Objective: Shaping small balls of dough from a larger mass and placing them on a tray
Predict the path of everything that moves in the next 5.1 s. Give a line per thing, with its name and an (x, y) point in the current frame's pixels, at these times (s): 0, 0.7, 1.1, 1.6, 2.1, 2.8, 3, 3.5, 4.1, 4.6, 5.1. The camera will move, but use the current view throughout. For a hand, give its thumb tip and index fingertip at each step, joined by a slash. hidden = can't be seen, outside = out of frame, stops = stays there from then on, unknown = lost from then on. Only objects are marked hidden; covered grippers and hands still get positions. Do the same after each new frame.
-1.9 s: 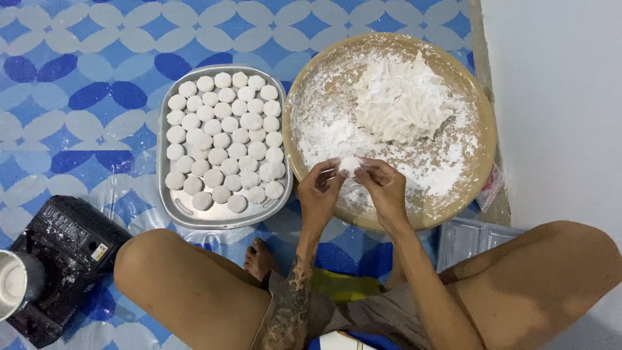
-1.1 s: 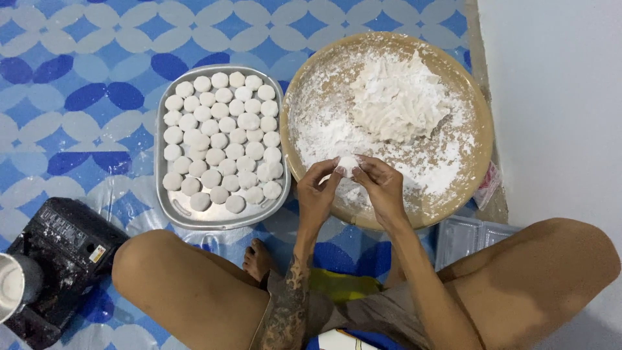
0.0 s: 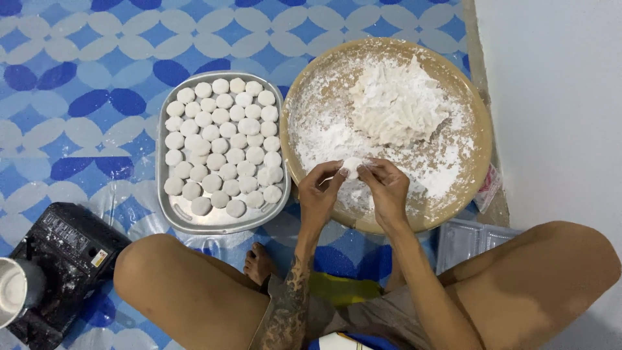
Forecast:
small white dough ball: (353, 167) (353, 168) (349, 165) (350, 166) (326, 167) (258, 209) (257, 210) (264, 216) stops
left hand: (345, 171)/(342, 163) (346, 172)/(341, 162) (344, 171)/(339, 164) (343, 169)/(342, 165) (319, 175)/(316, 165) (249, 213)/(246, 207) (249, 203)/(242, 200) (352, 150)/(352, 140) (385, 90)/(391, 65) (379, 98)/(383, 78) (370, 92)/(375, 77)
right hand: (358, 167)/(365, 159) (360, 165)/(365, 161) (352, 169)/(359, 158) (346, 169)/(355, 162) (326, 171)/(334, 160) (264, 209)/(262, 200) (269, 208)/(263, 197) (387, 139)/(393, 128) (407, 125)/(402, 110) (405, 122)/(400, 113) (401, 122)/(402, 117)

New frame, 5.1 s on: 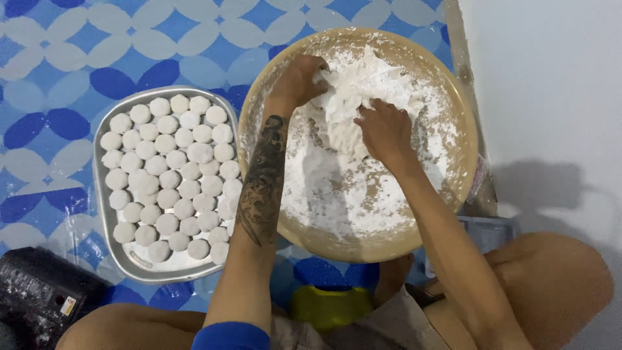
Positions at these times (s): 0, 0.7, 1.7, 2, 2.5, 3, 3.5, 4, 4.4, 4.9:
small white dough ball: hidden hidden (307, 89) (275, 86) (277, 140) (298, 161) (308, 171) (305, 174) stops
left hand: (324, 87)/(327, 67) (307, 104)/(316, 60) (313, 97)/(310, 84) (287, 95)/(280, 74) (288, 147)/(276, 121) (302, 176)/(294, 152) (298, 178)/(298, 160) (291, 182)/(290, 170) stops
right hand: (360, 122)/(362, 114) (357, 121)/(366, 116) (353, 120)/(362, 116) (354, 116)/(365, 119) (297, 150)/(312, 130) (286, 165)/(306, 145) (313, 182)/(320, 172) (315, 186)/(319, 173) (323, 183)/(323, 172) (318, 179)/(317, 176)

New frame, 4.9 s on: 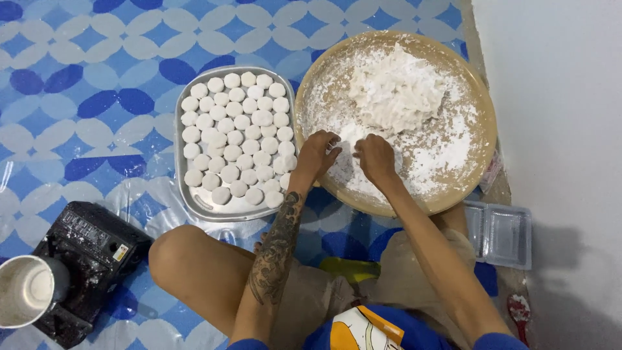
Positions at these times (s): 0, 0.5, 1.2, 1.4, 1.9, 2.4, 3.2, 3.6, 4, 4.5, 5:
small white dough ball: (347, 147) (350, 149) (344, 146) (344, 146) (344, 147) (354, 148) (361, 142) (357, 139) (360, 139) (356, 139) (354, 135)
left hand: (338, 151)/(338, 141) (337, 153)/(340, 144) (336, 151)/(340, 143) (335, 152)/(339, 144) (335, 149)/(338, 142) (346, 151)/(352, 142) (354, 142)/(356, 139) (349, 145)/(349, 135) (355, 152)/(353, 137) (353, 149)/(349, 140) (348, 141)/(349, 136)
right hand: (359, 152)/(358, 150) (353, 154)/(358, 147) (349, 153)/(351, 146) (350, 154)/(351, 146) (349, 165)/(349, 157) (358, 145)/(357, 143) (361, 144)/(368, 136) (361, 141)/(370, 135) (362, 137)/(369, 133) (360, 143)/(363, 138) (358, 140)/(360, 134)

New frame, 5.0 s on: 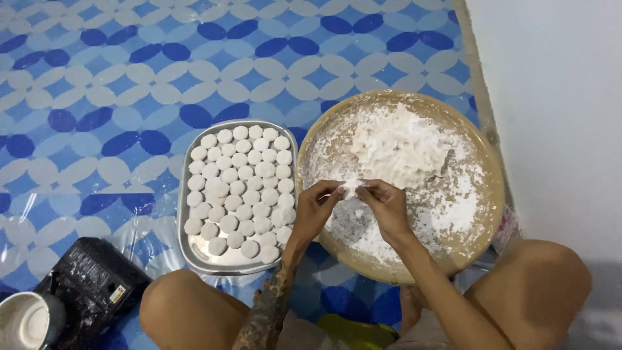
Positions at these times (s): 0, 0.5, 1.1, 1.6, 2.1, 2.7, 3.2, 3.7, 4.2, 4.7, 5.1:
left hand: (344, 192)/(345, 186) (348, 194)/(343, 184) (346, 191)/(343, 185) (345, 188)/(343, 177) (343, 185)/(344, 180) (345, 188)/(339, 175) (341, 185)/(339, 183) (349, 191)/(341, 173) (343, 190)/(342, 177) stops

